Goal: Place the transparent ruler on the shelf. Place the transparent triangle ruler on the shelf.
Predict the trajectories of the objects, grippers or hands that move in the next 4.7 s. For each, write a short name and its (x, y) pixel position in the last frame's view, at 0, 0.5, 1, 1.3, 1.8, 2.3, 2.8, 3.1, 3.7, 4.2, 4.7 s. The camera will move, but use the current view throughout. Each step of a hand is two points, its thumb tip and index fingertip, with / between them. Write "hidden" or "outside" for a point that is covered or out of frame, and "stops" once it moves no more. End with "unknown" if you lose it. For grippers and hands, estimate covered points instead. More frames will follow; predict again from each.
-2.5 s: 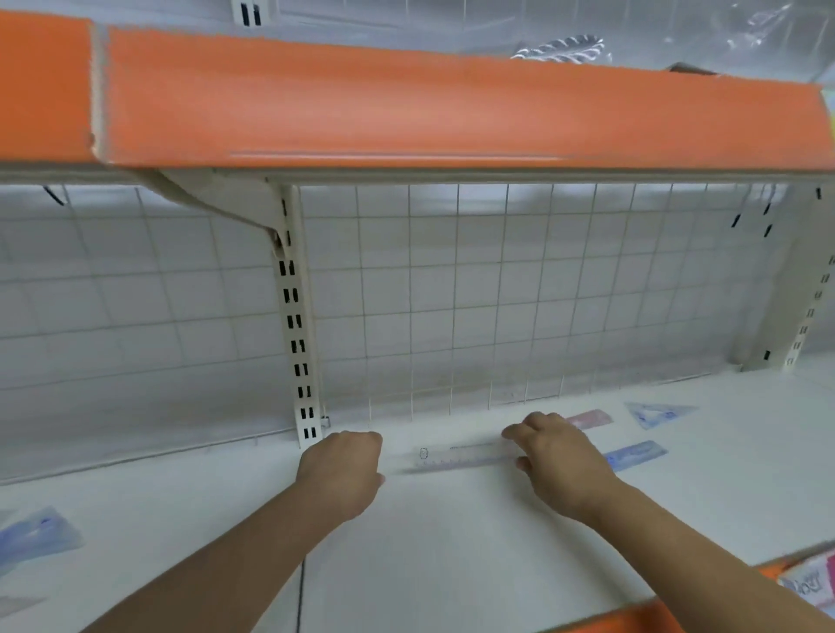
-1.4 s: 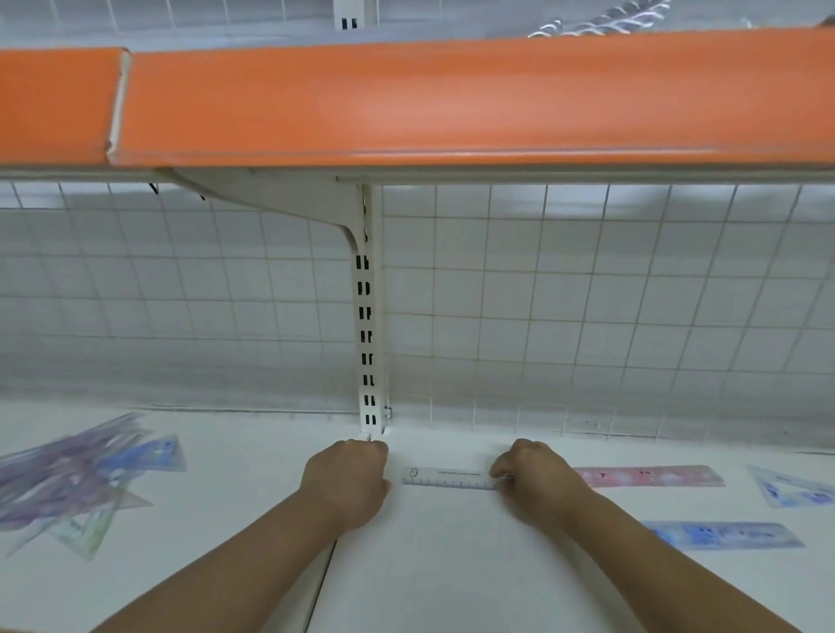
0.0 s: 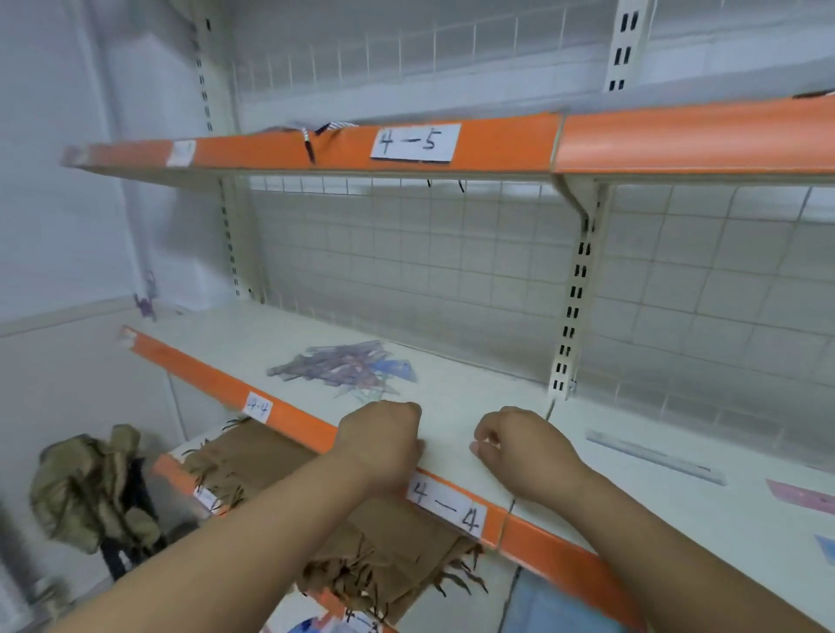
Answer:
left hand: (422, 428)/(413, 416) (264, 427)/(257, 423) (285, 360)/(283, 357) (301, 354)/(308, 353) (301, 350)/(310, 343) (294, 340)/(303, 339) (294, 341)/(303, 341) (283, 348)/(299, 350) (318, 363)/(325, 349) (306, 342)/(309, 345) (308, 351)/(307, 346)
right hand: (471, 432)/(473, 431) (319, 432)/(329, 424) (334, 365)/(332, 380) (357, 353)/(348, 363) (361, 363)/(361, 366) (323, 367)/(319, 370) (302, 372)/(309, 376) (316, 367)/(321, 374) (329, 352)/(319, 356) (338, 341)/(341, 333) (340, 384)/(340, 362)

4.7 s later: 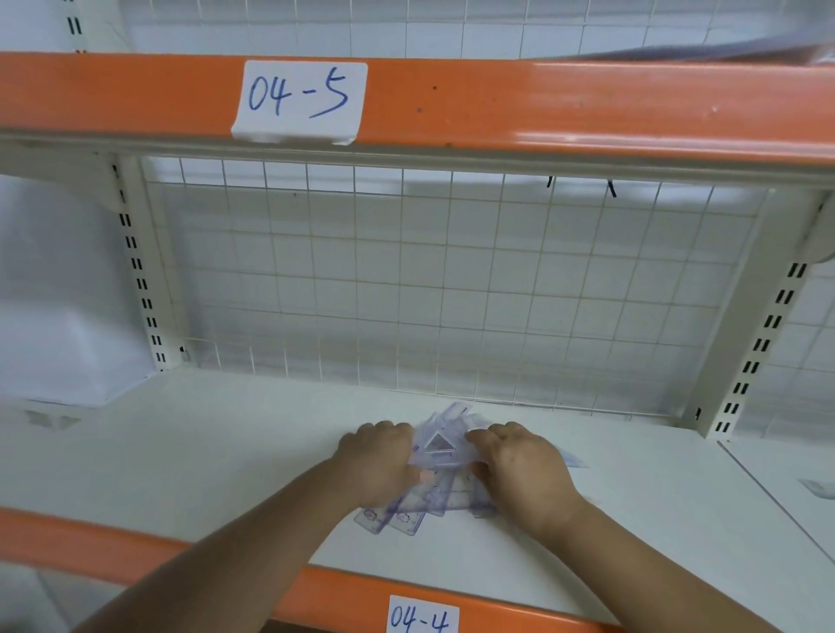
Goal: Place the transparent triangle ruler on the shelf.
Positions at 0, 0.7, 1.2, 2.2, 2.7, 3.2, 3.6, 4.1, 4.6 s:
transparent triangle ruler: (441, 446) (478, 462) (532, 498) outside outside outside outside outside outside
left hand: (424, 464)/(402, 451) (383, 486)/(397, 448) (430, 484)/(442, 467) outside outside outside outside outside outside
right hand: (487, 504)/(482, 470) (527, 500)/(518, 476) (557, 508)/(562, 484) outside outside outside outside outside outside

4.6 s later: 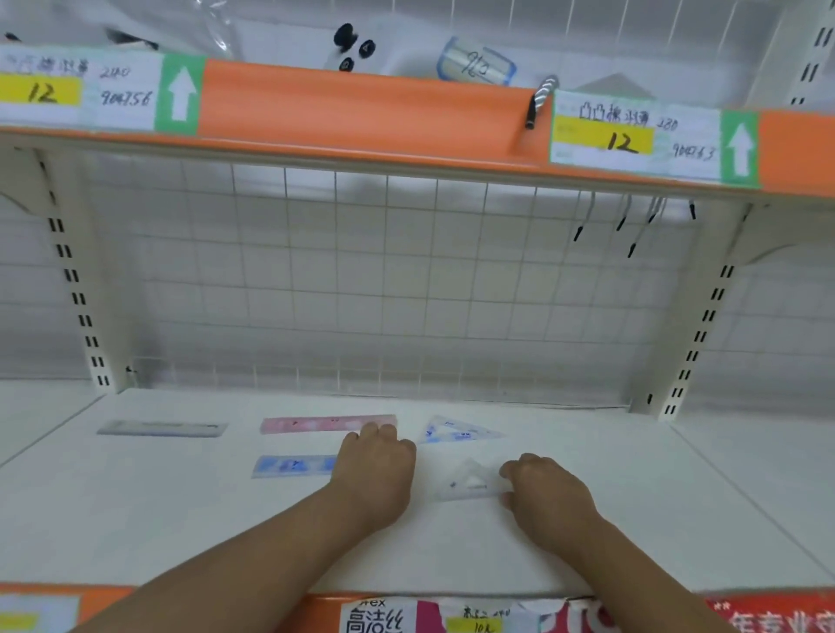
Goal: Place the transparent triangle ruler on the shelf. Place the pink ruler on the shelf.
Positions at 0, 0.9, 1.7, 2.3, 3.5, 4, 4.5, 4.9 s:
left hand: (383, 461)/(393, 446) (361, 480)/(364, 464) outside outside outside outside outside outside
right hand: (503, 486)/(502, 477) (439, 480)/(444, 482) outside outside outside outside outside outside

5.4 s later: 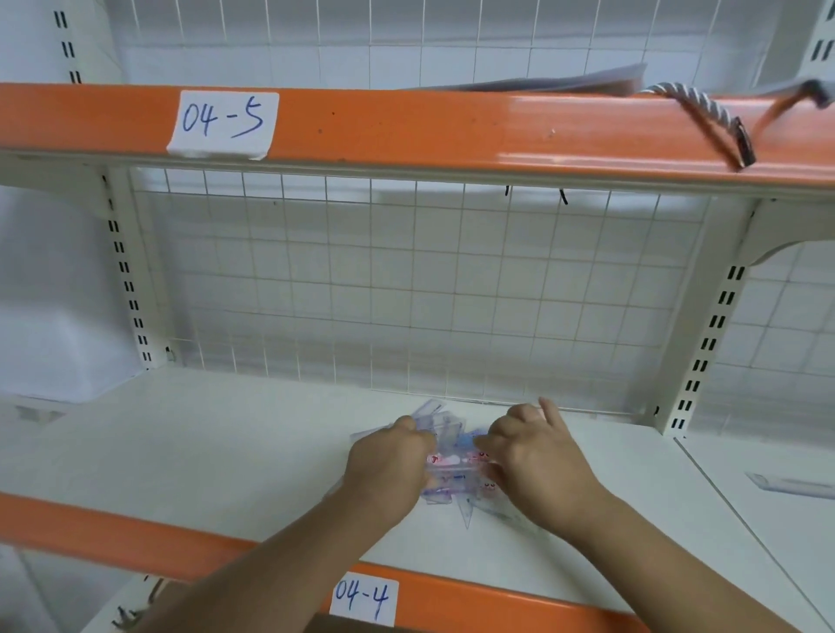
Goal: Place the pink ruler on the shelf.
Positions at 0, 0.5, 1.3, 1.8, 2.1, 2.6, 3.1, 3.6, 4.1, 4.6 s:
pink patterned ruler: (458, 459) (451, 463) (441, 441) (502, 522) (613, 553) outside outside outside outside outside
left hand: (422, 459)/(429, 437) (426, 468)/(424, 440) (466, 512)/(442, 443) (492, 521)/(488, 472) (573, 551)/(552, 483) (744, 584)/(737, 554) outside outside outside outside
right hand: (498, 498)/(491, 470) (518, 516)/(505, 486) (475, 461)/(479, 439) (558, 580)/(553, 538) (663, 608)/(658, 561) outside outside outside outside outside

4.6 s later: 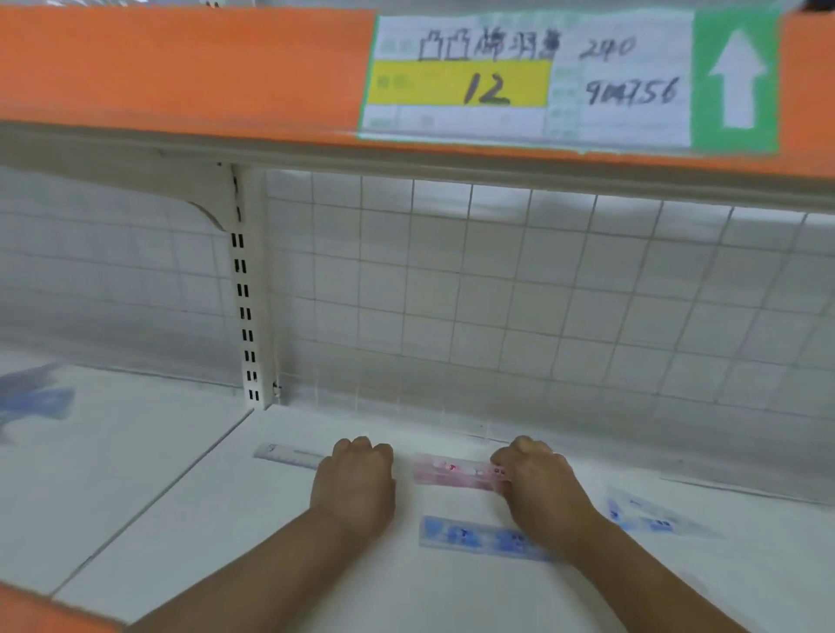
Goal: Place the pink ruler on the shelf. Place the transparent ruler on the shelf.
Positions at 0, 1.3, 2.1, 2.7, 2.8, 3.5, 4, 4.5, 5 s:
left hand: (386, 470)/(385, 454) (350, 479)/(351, 458) (24, 515)/(45, 483) outside outside outside outside outside outside
right hand: (497, 471)/(488, 463) (477, 474)/(466, 471) (116, 488)/(136, 475) outside outside outside outside outside outside

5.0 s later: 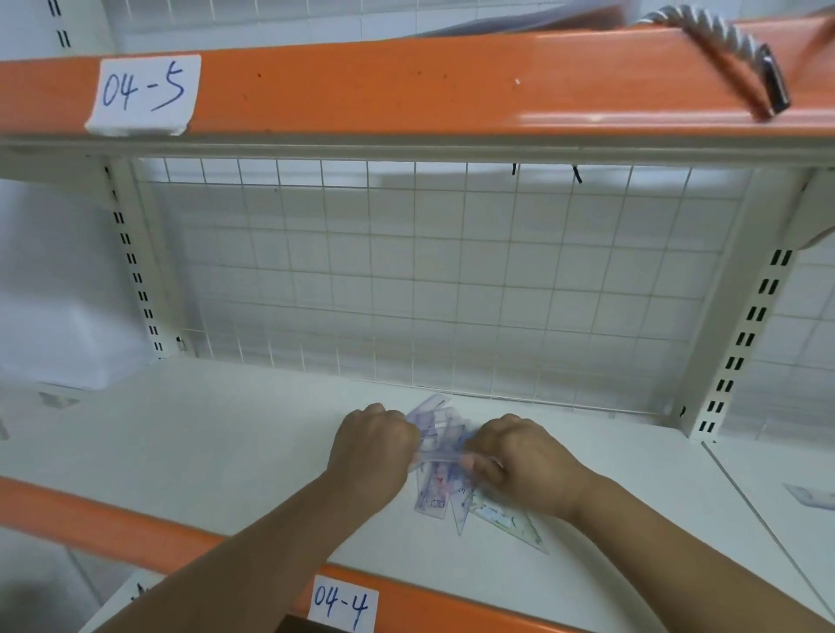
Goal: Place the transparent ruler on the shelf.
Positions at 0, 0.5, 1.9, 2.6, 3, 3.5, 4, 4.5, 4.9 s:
transparent straight ruler: (441, 457) (453, 454) (438, 480) (555, 521) outside outside outside outside outside
left hand: (387, 509)/(396, 483) (424, 464)/(417, 436) (421, 501)/(399, 470) (489, 515)/(499, 473) (739, 615)/(733, 566) outside outside outside/(827, 503) (792, 518)/(755, 487)
right hand: (460, 454)/(470, 469) (475, 464)/(454, 437) (479, 548)/(481, 493) (630, 534)/(611, 497) outside outside outside outside outside

